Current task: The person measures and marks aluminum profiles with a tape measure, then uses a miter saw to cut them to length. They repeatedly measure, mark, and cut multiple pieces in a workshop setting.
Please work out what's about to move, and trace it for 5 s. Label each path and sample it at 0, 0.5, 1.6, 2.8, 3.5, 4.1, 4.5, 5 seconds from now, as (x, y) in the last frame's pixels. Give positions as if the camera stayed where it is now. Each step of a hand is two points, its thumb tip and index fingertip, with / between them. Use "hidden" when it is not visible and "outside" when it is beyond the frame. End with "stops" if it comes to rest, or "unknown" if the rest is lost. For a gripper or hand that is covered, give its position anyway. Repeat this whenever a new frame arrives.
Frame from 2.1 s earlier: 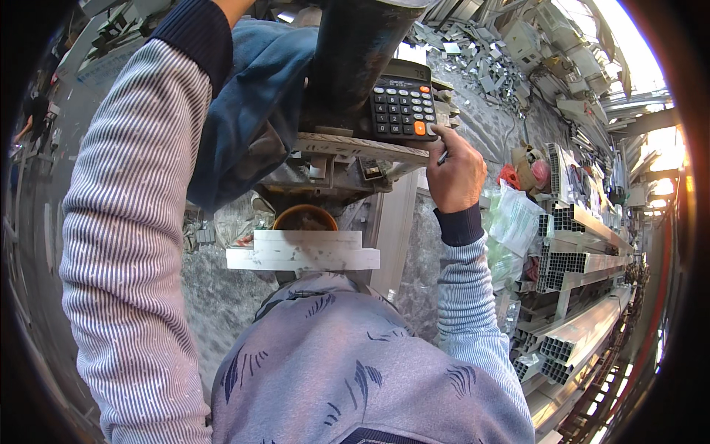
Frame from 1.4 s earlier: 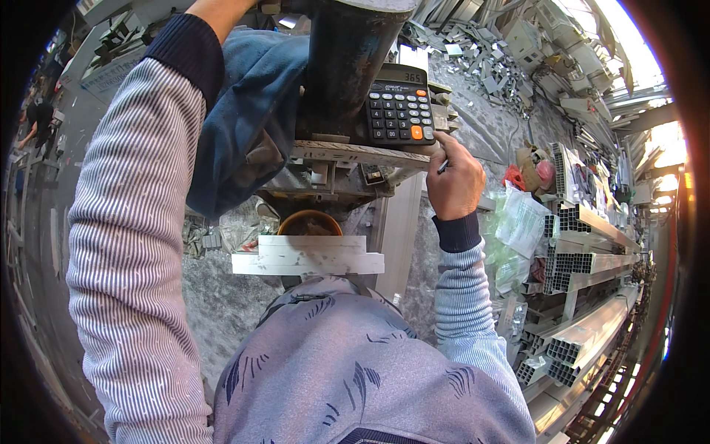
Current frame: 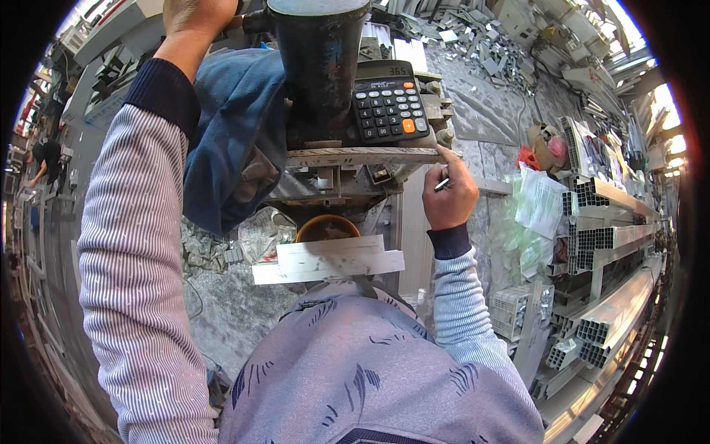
L-shaped metal hex key: (442, 183) (437, 187) (433, 187) (442, 113) (432, 113) (424, 121) (425, 123) (408, 138)
right hand: (438, 167)/(439, 147) (433, 171)/(440, 145) (431, 173)/(437, 145) (437, 106)/(427, 92) (426, 104)/(413, 89) (421, 112)/(409, 101) (422, 115)/(411, 99) (405, 127)/(390, 111)

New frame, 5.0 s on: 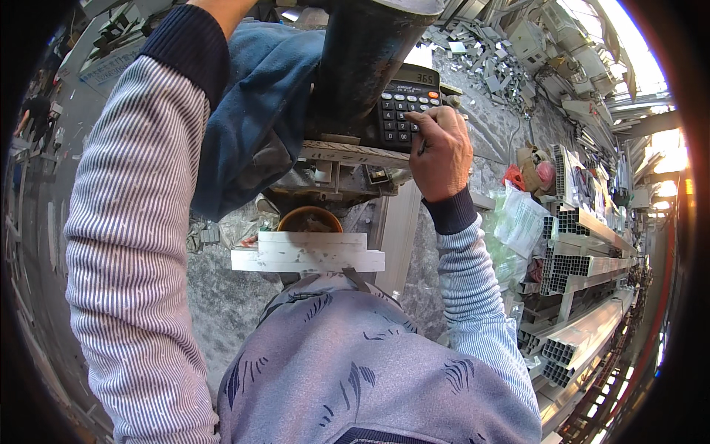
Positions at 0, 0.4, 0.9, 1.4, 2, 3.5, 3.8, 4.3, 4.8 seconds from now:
L-shaped metal hex key: (423, 147) (438, 157) (456, 170) (450, 174) (449, 197) (448, 197) (399, 244) (358, 279) (370, 257)
right hand: (421, 134)/(411, 117) (408, 134)/(396, 117) (456, 156)/(450, 136) (452, 163)/(447, 141) (453, 185)/(453, 163) (453, 186)/(456, 166) (387, 244)/(390, 234) (360, 277)/(353, 273) (374, 254)/(363, 250)

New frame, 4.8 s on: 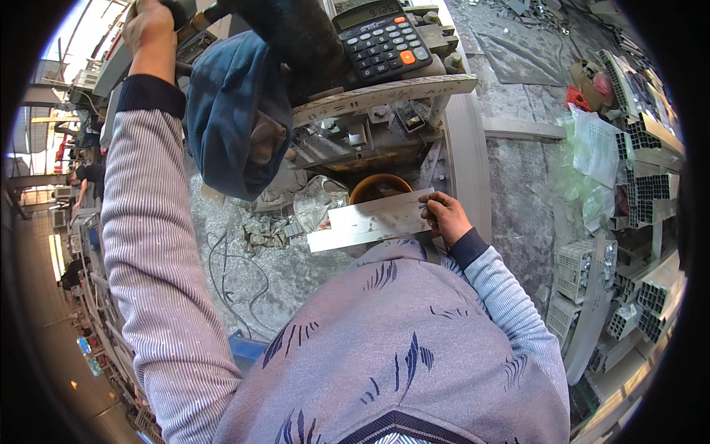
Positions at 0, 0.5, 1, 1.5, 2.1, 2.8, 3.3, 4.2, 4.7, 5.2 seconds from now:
tape measure with red button: (180, 11) (150, 119) (378, 265) (395, 248) (392, 229) (388, 217) (381, 208) stops
L-shaped metal hex key: (426, 206) (426, 210) (378, 211) (392, 177) (406, 142) (392, 178) (386, 180) (384, 182) (382, 178) (379, 174)
sliding metal stop with two rods: hidden hidden hidden (375, 148) (375, 148) (375, 157) (371, 161) stops
left hand: outside (101, 111)/(124, 94) (364, 237)/(374, 243) (377, 223)/(385, 228) (376, 202)/(385, 213) (369, 194)/(376, 200) (363, 185)/(367, 193) (361, 186)/(364, 196) (362, 184)/(366, 193) (363, 184)/(368, 191)
right hand: (428, 202)/(418, 201) (428, 207)/(416, 206) (379, 214)/(375, 208) (377, 193)/(376, 194) (394, 137)/(391, 139) (379, 149)/(374, 159) (378, 153)/(366, 160) (375, 153)/(364, 160) stops

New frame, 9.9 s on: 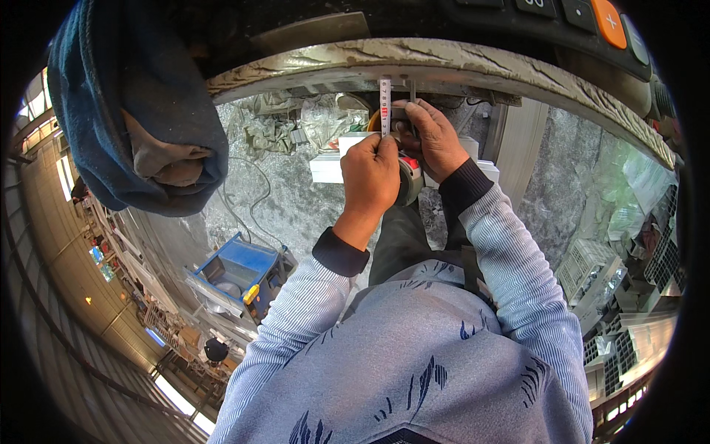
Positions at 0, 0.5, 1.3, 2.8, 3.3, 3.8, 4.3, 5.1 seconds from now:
L-shaped metal hex key: hidden hidden hidden hidden (420, 140) (421, 141) (441, 155) (457, 157)
right hand: (406, 104)/(394, 109) (406, 105)/(393, 107) (404, 106)/(391, 106) (405, 103)/(393, 108) (407, 106)/(397, 111) (409, 106)/(403, 113) (433, 121)/(424, 118) (447, 124)/(445, 127)

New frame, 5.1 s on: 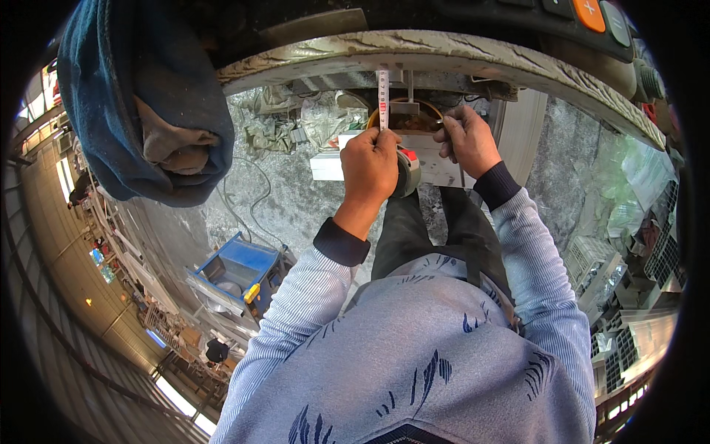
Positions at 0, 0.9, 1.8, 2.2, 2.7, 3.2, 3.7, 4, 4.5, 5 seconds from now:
tape measure with red button: (407, 171) (408, 173) (408, 169) (410, 166) (402, 166) (367, 235) (350, 251) (344, 259) (344, 254) (342, 249)
L-shaped metal hex key: (456, 153) (456, 162) (468, 109) (467, 83) (466, 73) (474, 61) (475, 57) (473, 54) (474, 62) (475, 63)
left hand: (387, 132)/(395, 143) (388, 133)/(396, 144) (388, 131)/(395, 143) (389, 129)/(396, 140) (382, 130)/(392, 137) (355, 211)/(362, 213) (337, 234)/(343, 234) (332, 243)/(337, 244) (331, 240)/(337, 240) (328, 234)/(335, 234)
right hand: (446, 121)/(444, 123) (450, 138)/(445, 137) (464, 82)/(463, 77) (465, 60)/(468, 59) (472, 61)/(476, 57) (480, 39)/(478, 27) (475, 44)/(473, 31) (474, 43)/(473, 32) (472, 42)/(470, 23) (461, 51)/(463, 35)

